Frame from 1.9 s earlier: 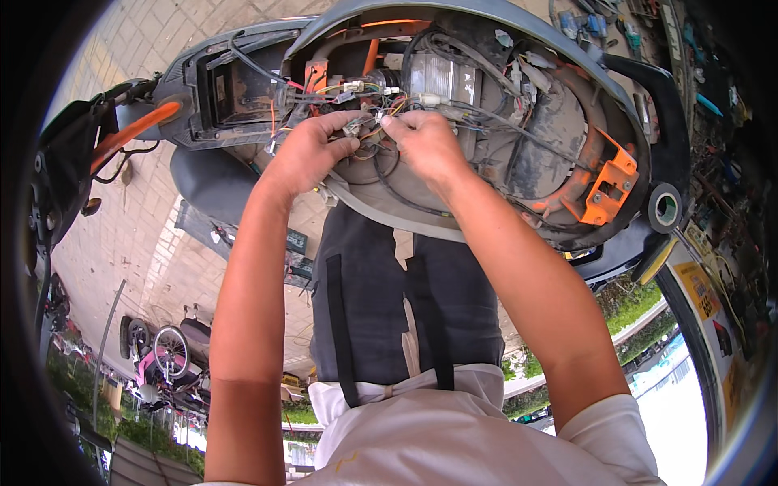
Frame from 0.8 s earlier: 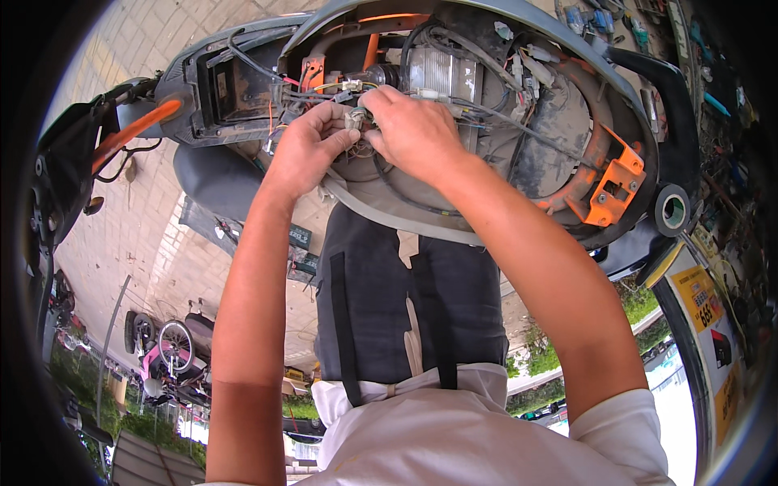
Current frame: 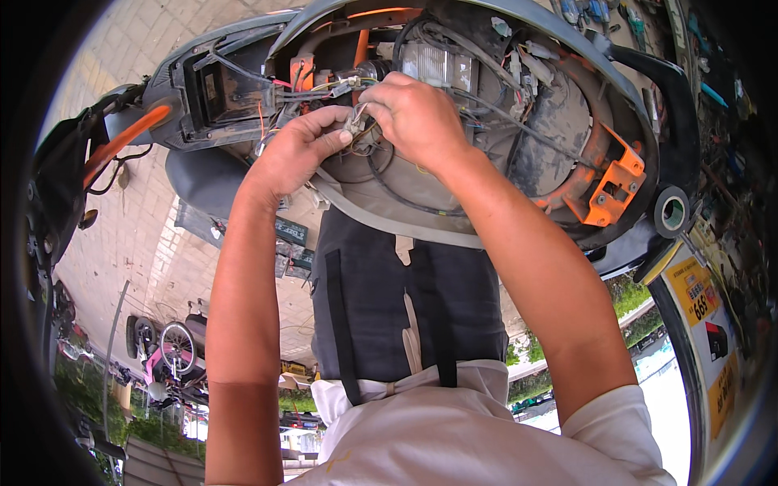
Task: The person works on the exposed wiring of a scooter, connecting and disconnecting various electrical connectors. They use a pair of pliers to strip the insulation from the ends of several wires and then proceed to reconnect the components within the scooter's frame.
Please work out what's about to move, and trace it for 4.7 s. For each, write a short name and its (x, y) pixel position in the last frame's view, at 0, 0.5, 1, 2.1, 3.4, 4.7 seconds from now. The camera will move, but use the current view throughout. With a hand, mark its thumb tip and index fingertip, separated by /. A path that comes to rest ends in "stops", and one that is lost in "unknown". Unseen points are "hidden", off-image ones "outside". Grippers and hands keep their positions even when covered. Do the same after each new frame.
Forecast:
short wire harness with white multi-pin plugs: hidden hidden hidden (381, 231) (357, 219) (339, 212)
scooter wire bundle with beige connectors: (356, 122) (350, 111) (349, 104) (352, 115) (354, 100) (347, 101)
left hand: (349, 135)/(359, 118) (340, 122)/(348, 106) (328, 107)/(328, 95) (377, 223)/(376, 200) (336, 94)/(345, 111) (301, 177)/(276, 142)
right hand: (372, 108)/(369, 102) (369, 100)/(378, 96) (376, 140)/(375, 119) (364, 167)/(372, 165) (376, 140)/(373, 148) (484, 209)/(500, 199)

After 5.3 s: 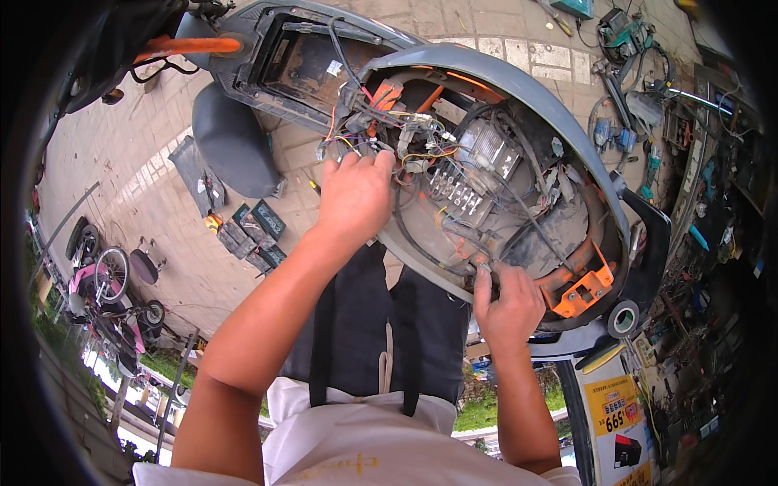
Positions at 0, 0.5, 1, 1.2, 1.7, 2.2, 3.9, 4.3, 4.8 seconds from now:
short wire harness with white multi-pin plugs: hidden hidden (367, 233) (364, 231) (369, 190) (377, 186) (373, 196) (313, 209) (290, 239)
left hand: (381, 191)/(382, 168) (387, 180)/(379, 170) (379, 177)/(369, 179) (376, 172)/(367, 178) (363, 163)/(368, 175) (378, 186)/(373, 183) (369, 194)/(365, 200) (299, 199)/(305, 203) (234, 260)/(242, 256)
right hand: (482, 271)/(495, 268) (471, 264)/(476, 256) (394, 168)/(394, 179) (392, 172)/(395, 176) (408, 166)/(407, 180) (391, 177)/(389, 192) (384, 191)/(384, 199) (398, 192)/(398, 200) (324, 246)/(326, 240)

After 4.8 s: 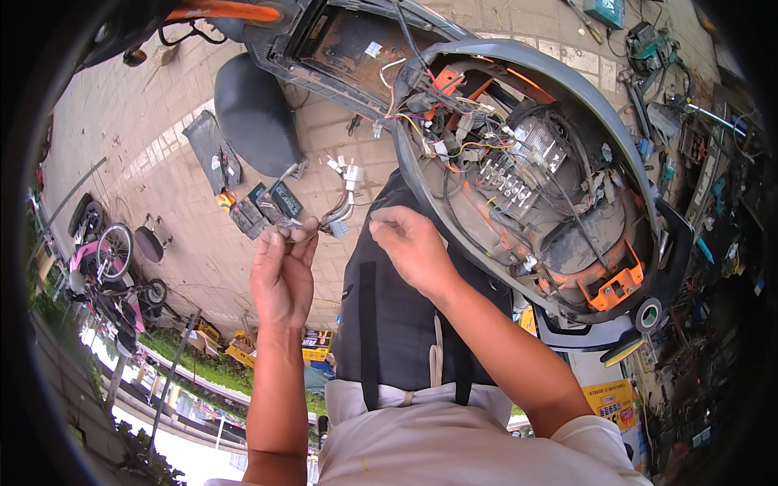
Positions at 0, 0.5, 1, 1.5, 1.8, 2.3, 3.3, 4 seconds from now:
short wire harness with white multi-pin plugs: (334, 216) (375, 261) (359, 253) (328, 246) (320, 231) (307, 224) (299, 203) (273, 190)
left hand: (274, 235)/(284, 232) (317, 284)/(322, 283) (335, 270)/(343, 264) (328, 237)/(334, 237) (309, 220)/(315, 224) (282, 175)/(300, 176) (262, 167)/(268, 167) (278, 205)/(283, 194)
right hand: (372, 226)/(372, 220) (384, 239)/(375, 243) (367, 242)/(369, 245) (331, 253)/(332, 224) (320, 237)/(324, 228) (304, 226)/(309, 226) (297, 200)/(301, 206) (278, 193)/(273, 190)

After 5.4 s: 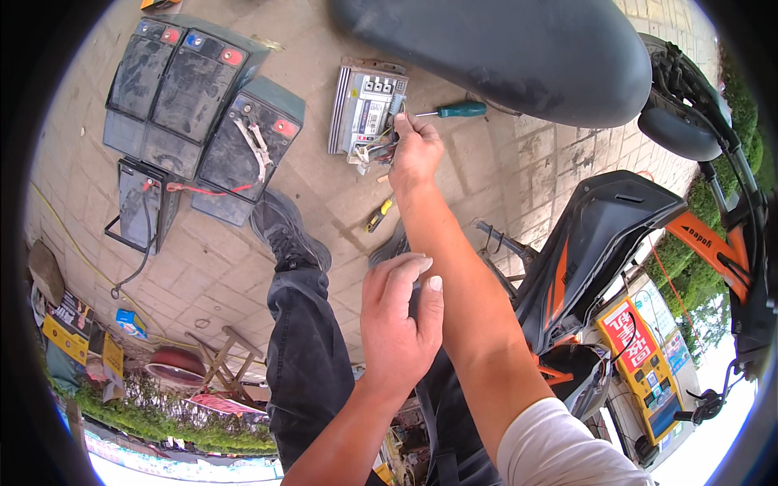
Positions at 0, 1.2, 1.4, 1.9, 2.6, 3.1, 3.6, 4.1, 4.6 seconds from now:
small white plastic connector: outside outside outside outside outside (320, 57) (359, 171) (365, 175) (363, 158)
left hand: (434, 282)/(426, 264) (432, 277)/(424, 258) (432, 275)/(423, 256) (428, 261)/(418, 240) (395, 255)/(378, 228) (418, 271)/(396, 245) (371, 260)/(352, 249) (402, 265)/(385, 254) (414, 268)/(395, 257)
right hand: (401, 115)/(400, 114) (398, 116)/(398, 118) (394, 113)/(394, 118) (396, 106)/(402, 115) outside outside (359, 176)/(360, 177) (366, 182)/(371, 182) (367, 155)/(368, 153)

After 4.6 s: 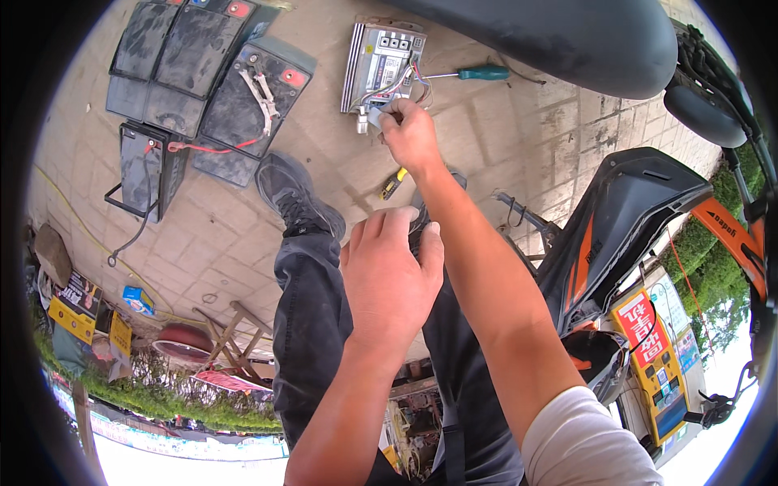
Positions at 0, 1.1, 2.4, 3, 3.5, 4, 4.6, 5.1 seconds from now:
harness of yellow, purple and orange wires: hidden hidden hidden (610, 380) (610, 380) (609, 375) (616, 396) (598, 422)
left hand: (431, 230)/(410, 218) (435, 231)/(415, 217) (456, 288)/(435, 235) (615, 399)/(591, 342) (592, 410)/(586, 397) (612, 372)/(620, 362) (617, 402)/(622, 389) (591, 440)/(597, 427)
right hand: (381, 117)/(383, 116) (379, 112)/(396, 115) (696, 415)/(714, 330) (612, 390)/(611, 348) (551, 479)/(546, 468) (580, 403)/(581, 393) (575, 402)/(569, 393) (590, 401)/(586, 400)

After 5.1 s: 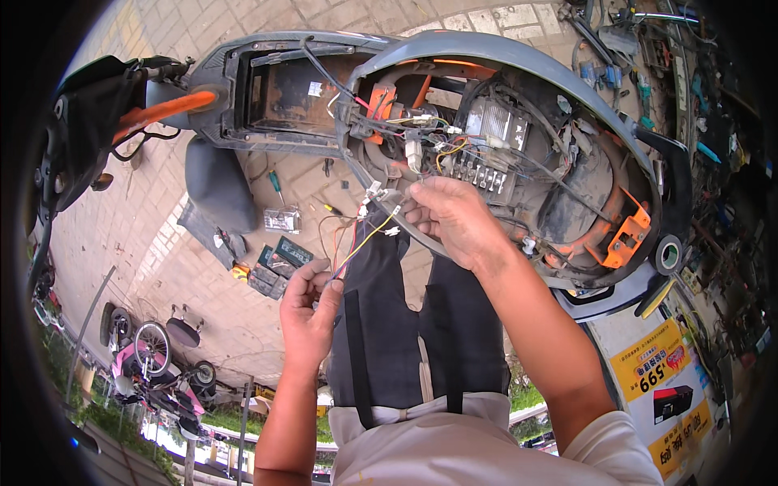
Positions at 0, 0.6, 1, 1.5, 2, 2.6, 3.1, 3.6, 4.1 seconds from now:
harness of yellow, purple and orange wires: (356, 243) (362, 204) (372, 199) (382, 220) (373, 233) (354, 223) (367, 228) (379, 215) (365, 272)
left hand: (336, 283)/(327, 264) (390, 235)/(376, 203) (395, 228)/(391, 222) (384, 240)/(386, 217) (419, 266)/(395, 231) (399, 249)/(391, 232) (373, 242)/(363, 241) (377, 233)/(373, 230) (363, 302)/(363, 304)
right hand: (411, 187)/(405, 195) (419, 200)/(414, 211) (414, 198)/(410, 205) (451, 222)/(465, 217) (456, 218)/(469, 215) (462, 216)/(476, 216) (458, 228)/(471, 228) (458, 230)/(471, 225) (457, 233)/(469, 218)

